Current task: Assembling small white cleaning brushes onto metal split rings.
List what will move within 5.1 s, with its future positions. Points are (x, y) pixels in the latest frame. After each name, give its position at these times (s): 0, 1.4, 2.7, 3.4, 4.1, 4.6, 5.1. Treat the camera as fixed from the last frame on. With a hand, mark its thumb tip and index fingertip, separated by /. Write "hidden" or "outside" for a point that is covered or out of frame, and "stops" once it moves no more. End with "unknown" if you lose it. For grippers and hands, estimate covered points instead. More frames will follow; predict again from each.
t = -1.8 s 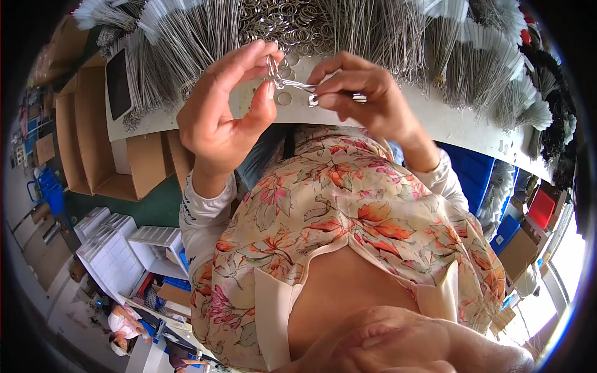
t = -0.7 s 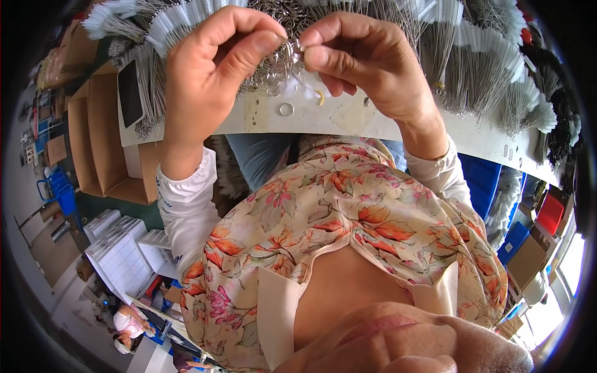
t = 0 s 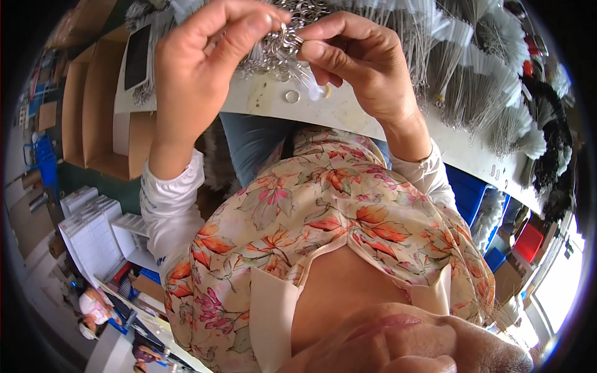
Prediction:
left hand: (257, 15)/(270, 15) (252, 154)/(249, 153) outside outside unknown
right hand: (309, 51)/(300, 40) (273, 105)/(269, 101) outside outside outside outside outside

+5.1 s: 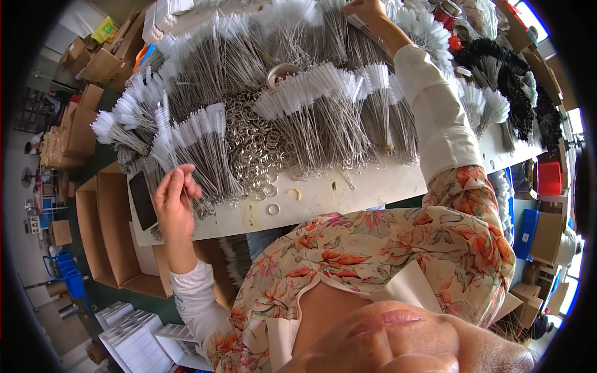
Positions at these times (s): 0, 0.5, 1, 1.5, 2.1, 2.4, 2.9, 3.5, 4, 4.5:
bunch of white wire brushes: (168, 140) (268, 73) (276, 130) (256, 149) (283, 163) (277, 213) (432, 148) (414, 168) (317, 210) (347, 180)
left hand: (177, 170)/(190, 166) (290, 109)/(290, 102) (298, 148)/(294, 147) (281, 176)/(280, 182) (308, 191)/(307, 195) (293, 181)/(290, 176) (331, 217)/(332, 204) (281, 212)/(275, 206) (265, 201)/(272, 197) (280, 219)/(278, 203)
right hand: (343, 8)/(349, 4) (287, 84)/(266, 92) (314, 141)/(291, 151) (315, 185)/(307, 183) (309, 168)/(303, 168) (314, 178)/(301, 186) (388, 164)/(388, 161) (355, 188)/(354, 186) (287, 227)/(282, 222) (297, 226)/(289, 223)

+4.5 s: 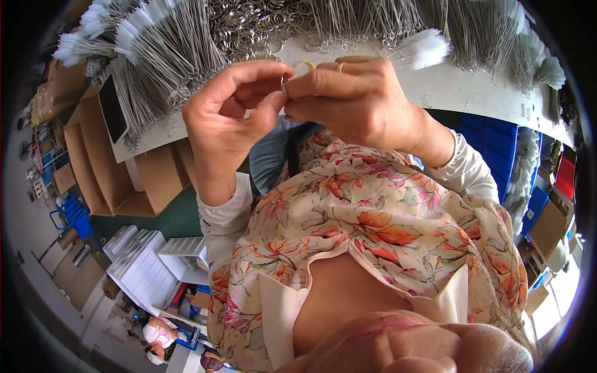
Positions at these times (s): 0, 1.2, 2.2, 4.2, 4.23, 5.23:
bunch of white wire brushes: (396, 60) (384, 75) (361, 74) stops
metal split ring: (285, 86) (303, 89) stops
left hand: (284, 97)/(283, 70) (135, 76)/(136, 71) (125, 79)/(123, 87) (118, 22)/(118, 12) (117, 29)/(118, 18) (295, 16)/(298, 4)
right hand: (313, 112)/(300, 105) (325, 89)/(317, 83) outside unknown

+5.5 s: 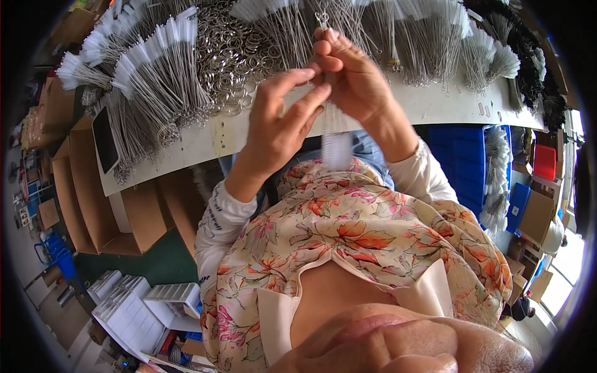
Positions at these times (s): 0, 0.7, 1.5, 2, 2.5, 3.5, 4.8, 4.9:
bunch of white wire brushes: hidden hidden hidden (299, 127) (296, 128) (202, 164) hidden hidden
metal split ring: hidden hidden (261, 131) (268, 101) (259, 107) (184, 139) hidden hidden
bunch of white wire brushes: (331, 103) (326, 129) (290, 134) (290, 125) (292, 126) (192, 179) hidden hidden
left hand: (315, 105)/(312, 76) (298, 126)/(294, 113) (250, 132)/(258, 119) (258, 115)/(255, 90) (251, 102)/(251, 89) (149, 165)/(163, 156) (235, 189)/(236, 186) (207, 196)/(212, 191)
right hand: (329, 38)/(317, 45) (330, 124)/(328, 127) (292, 134)/(285, 131) (278, 101)/(272, 107) (274, 106)/(268, 103) (199, 167)/(194, 162) (257, 146)/(257, 147) (251, 137)/(250, 141)

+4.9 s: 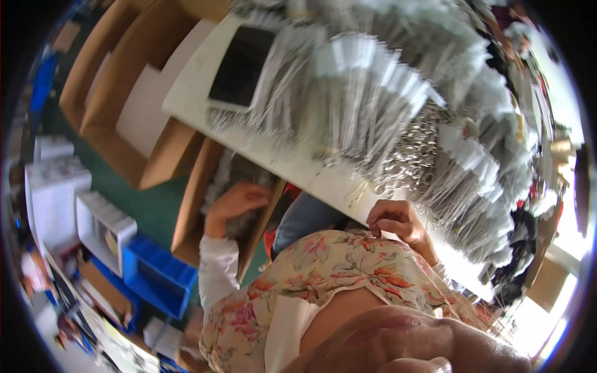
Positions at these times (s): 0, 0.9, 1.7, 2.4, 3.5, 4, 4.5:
bunch of white wire brushes: hidden hidden hidden (466, 42) (505, 150) (477, 133) (463, 131)
left hand: (263, 199)/(269, 196) outside (448, 30)/(441, 30) (465, 55)/(456, 45) (504, 180)/(504, 172) (479, 164)/(481, 158) (456, 149)/(454, 157)
right hand: (379, 223)/(371, 221) (495, 90)/(492, 94) (545, 139)/(545, 139) (534, 164)/(531, 163) (533, 157)/(528, 163) (507, 150)/(501, 149) (507, 119)/(514, 119)

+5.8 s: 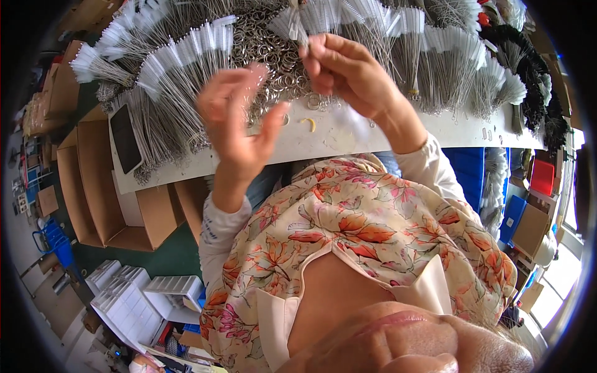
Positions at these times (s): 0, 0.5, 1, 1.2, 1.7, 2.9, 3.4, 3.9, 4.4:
bunch of white wire brushes: (326, 79) (325, 138) (415, 131) (402, 128) (296, 73) (276, 81) (283, 105) (320, 128) (320, 128)
metal split ring: hidden hidden hidden hidden (286, 66) (268, 71) (262, 91) (277, 138) (277, 138)
left hand: (288, 102)/(254, 65) (319, 142)/(315, 129) (279, 66)/(272, 62) (276, 67)/(270, 63) (277, 58)/(276, 59) (263, 85)/(258, 59) (253, 95)/(254, 68) (191, 71)/(185, 77) (183, 59)/(177, 59)
right hand: (316, 51)/(303, 59) (324, 139)/(321, 144) (366, 136)/(367, 135) (348, 123)/(350, 122) (296, 70)/(292, 68) (282, 68)/(277, 83) (282, 105)/(278, 110) (304, 107)/(305, 99) (331, 32)/(334, 27)

